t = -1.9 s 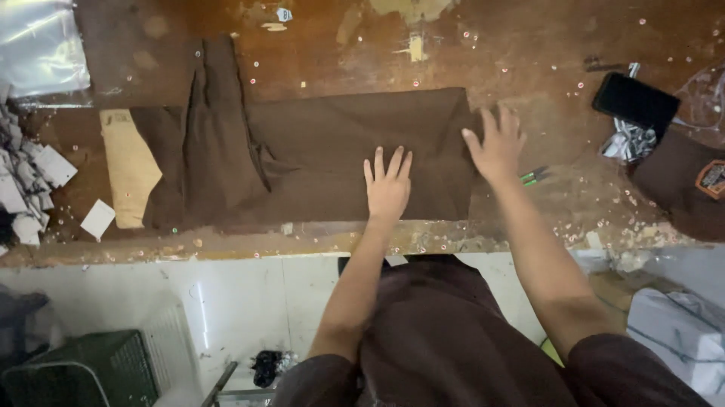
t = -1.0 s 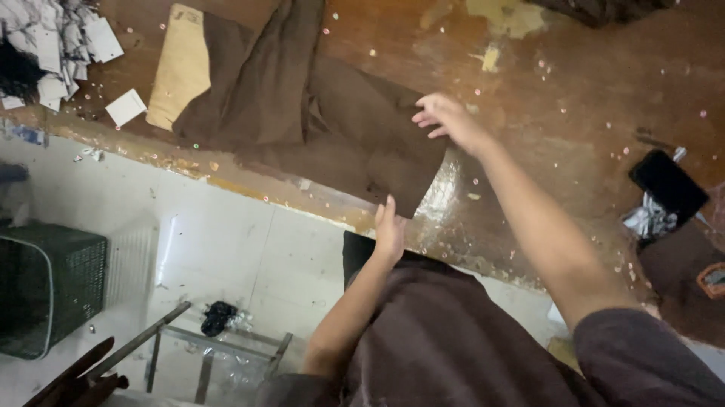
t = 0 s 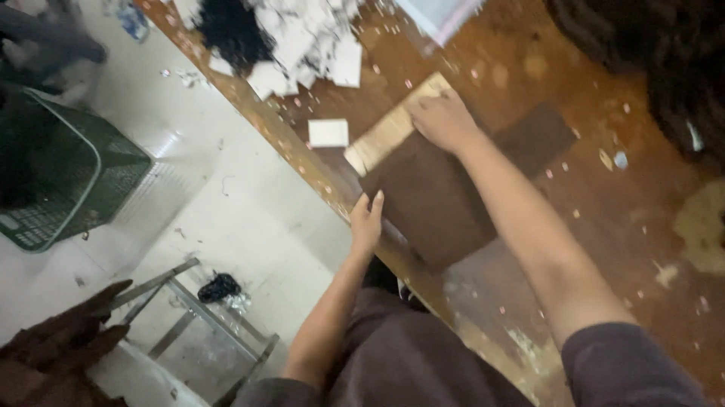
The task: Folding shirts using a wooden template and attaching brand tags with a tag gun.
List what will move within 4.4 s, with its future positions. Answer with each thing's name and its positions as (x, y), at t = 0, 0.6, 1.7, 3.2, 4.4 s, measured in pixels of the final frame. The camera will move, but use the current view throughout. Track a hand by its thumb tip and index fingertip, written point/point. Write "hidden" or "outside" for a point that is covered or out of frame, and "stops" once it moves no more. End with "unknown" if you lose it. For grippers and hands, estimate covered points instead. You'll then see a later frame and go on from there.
brown button-up shirt: (436, 201) (483, 155) (555, 271) (453, 59) (484, 81)
wooden folding template board: (397, 124) (484, 211) (475, 278) (609, 299) (609, 299)
left hand: (381, 193)/(377, 188) (383, 218)/(379, 220) (468, 234)/(464, 216) (302, 43)/(286, 17) (422, 121)/(435, 106)
right hand: (420, 121)/(420, 116) (534, 162)/(546, 145) (508, 308)/(505, 299) (409, 123)/(442, 105) (472, 115)/(464, 119)

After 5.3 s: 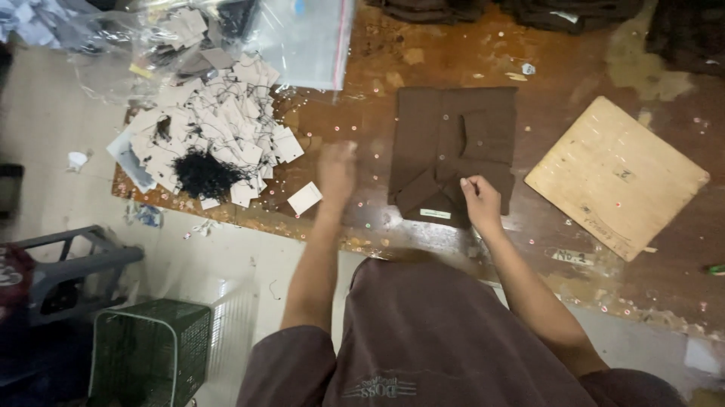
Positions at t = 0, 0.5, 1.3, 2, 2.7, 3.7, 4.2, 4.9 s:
brown button-up shirt: (453, 153) (459, 141) (459, 141) (459, 141) (457, 148) (466, 144) (466, 151) (466, 152)
white brand tag with string: (392, 171) (416, 190) (426, 166) (447, 150) hidden (463, 215) (486, 228) (471, 235)
left hand: (354, 162)/(354, 150) (419, 184)/(424, 182) (433, 168)/(428, 169) (441, 162)/(448, 157) (436, 220)/(441, 208) (460, 212)/(462, 212) (448, 183)/(450, 185) (455, 204)/(463, 185)
right hand: (463, 181)/(461, 186) (468, 181)/(463, 184) (494, 157)/(493, 157) (461, 154)/(454, 156) (524, 202)/(515, 211) (452, 216)/(448, 217) (461, 233)/(462, 223) (463, 235)/(464, 234)

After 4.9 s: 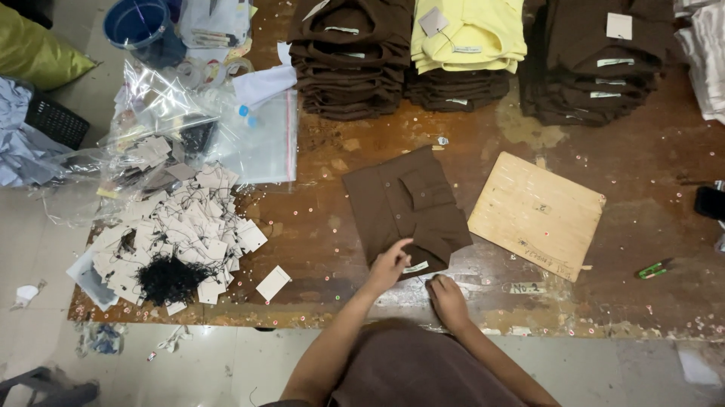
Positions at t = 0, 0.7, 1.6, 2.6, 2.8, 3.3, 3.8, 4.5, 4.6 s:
brown button-up shirt: (406, 211) (409, 206) (407, 210) (393, 154) (403, 144) (424, 157) (446, 143) (454, 142) (453, 142)
white brand tag with string: (433, 285) (421, 294) (411, 293) (382, 174) (391, 165) (412, 180) (433, 168) (443, 163) (443, 164)
left hand: (410, 258)/(413, 240) (414, 264)/(423, 247) (393, 273)/(395, 265) (364, 188)/(353, 166) (369, 176)/(358, 152) (395, 183)/(384, 162) (421, 166)/(413, 150) (431, 154)/(419, 143) (428, 160)/(415, 150)
right hand: (427, 287)/(428, 286) (420, 269)/(418, 266) (422, 293)/(427, 291) (431, 158)/(442, 145) (439, 145)/(449, 130) (455, 167)/(463, 156) (472, 161)/(479, 157) (480, 152)/(491, 153) (479, 156)/(486, 155)

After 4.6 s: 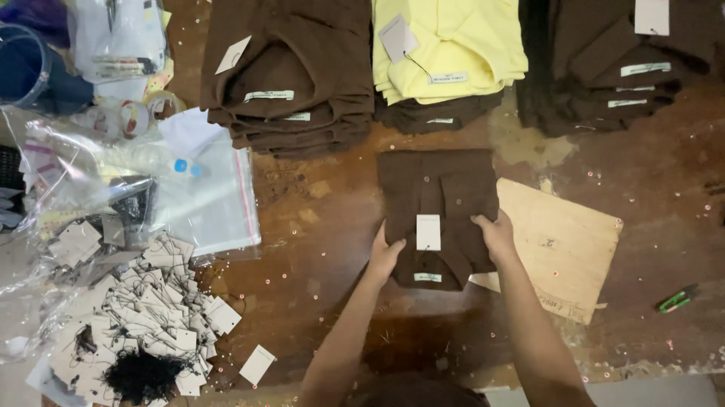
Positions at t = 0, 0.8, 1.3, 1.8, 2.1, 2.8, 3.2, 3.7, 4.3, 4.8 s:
brown button-up shirt: (437, 215) (436, 190) (431, 287) (429, 326) (428, 329) (426, 329) (427, 329) (426, 329) (427, 329) (440, 296)
white brand tag with string: (428, 232) (427, 201) (422, 300) (418, 338) (417, 339) (415, 339) (416, 340) (416, 339) (416, 340) (425, 307)
left hand: (409, 240)/(392, 217) (408, 207)/(388, 188) (400, 311)/(380, 281) (396, 356)/(374, 322) (393, 359)/(373, 325) (393, 362)/(371, 326) (394, 363)/(372, 328) (394, 363)/(372, 327) (394, 360)/(372, 326) (401, 316)/(390, 284)
right hand: (470, 215)/(479, 207) (472, 180)/(481, 170) (468, 284)/(477, 269) (466, 324)/(476, 305) (465, 325)/(475, 306) (464, 321)/(471, 303) (464, 323)/(472, 305) (465, 321)/(473, 304) (465, 323)/(472, 304) (481, 287)/(488, 271)

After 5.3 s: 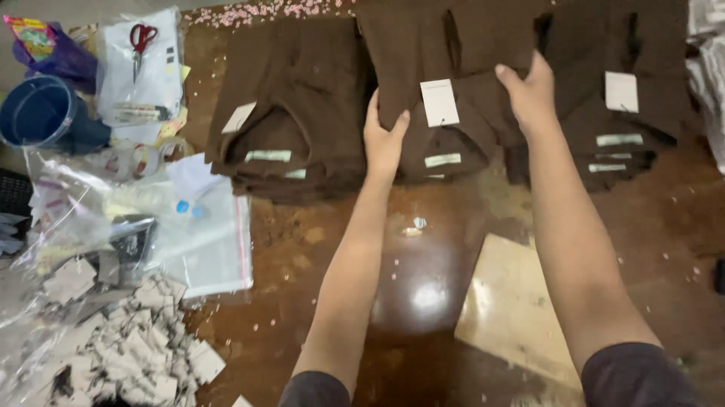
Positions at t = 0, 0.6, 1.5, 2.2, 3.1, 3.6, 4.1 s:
brown button-up shirt: (453, 79) (459, 74) hidden hidden hidden outside outside
white brand tag with string: (439, 102) (467, 105) stops
left hand: (404, 114)/(380, 93) (420, 122)/(400, 115) outside outside outside outside outside
right hand: (500, 72)/(512, 53) (489, 114)/(511, 101) outside outside outside outside outside

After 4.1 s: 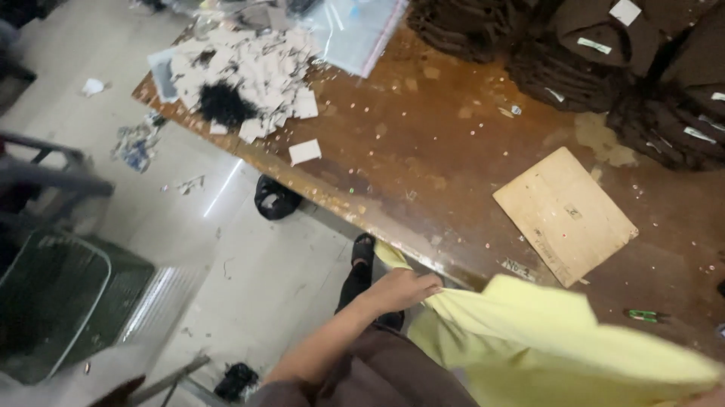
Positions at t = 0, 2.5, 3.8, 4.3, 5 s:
wooden folding template board: (564, 215) (671, 200) (370, 144) stops
yellow long-sleeved shirt: (544, 345) (479, 138) (454, 195) (454, 197) (472, 141)
left hand: (436, 290)/(437, 287) (418, 165)/(422, 149) (335, 232)/(330, 216) (328, 191)/(321, 159) (297, 157)/(289, 146)
right hand: (424, 383)/(436, 373) (645, 212)/(643, 210) (468, 307)/(455, 303) (493, 301)/(503, 306) (506, 247)/(521, 246)

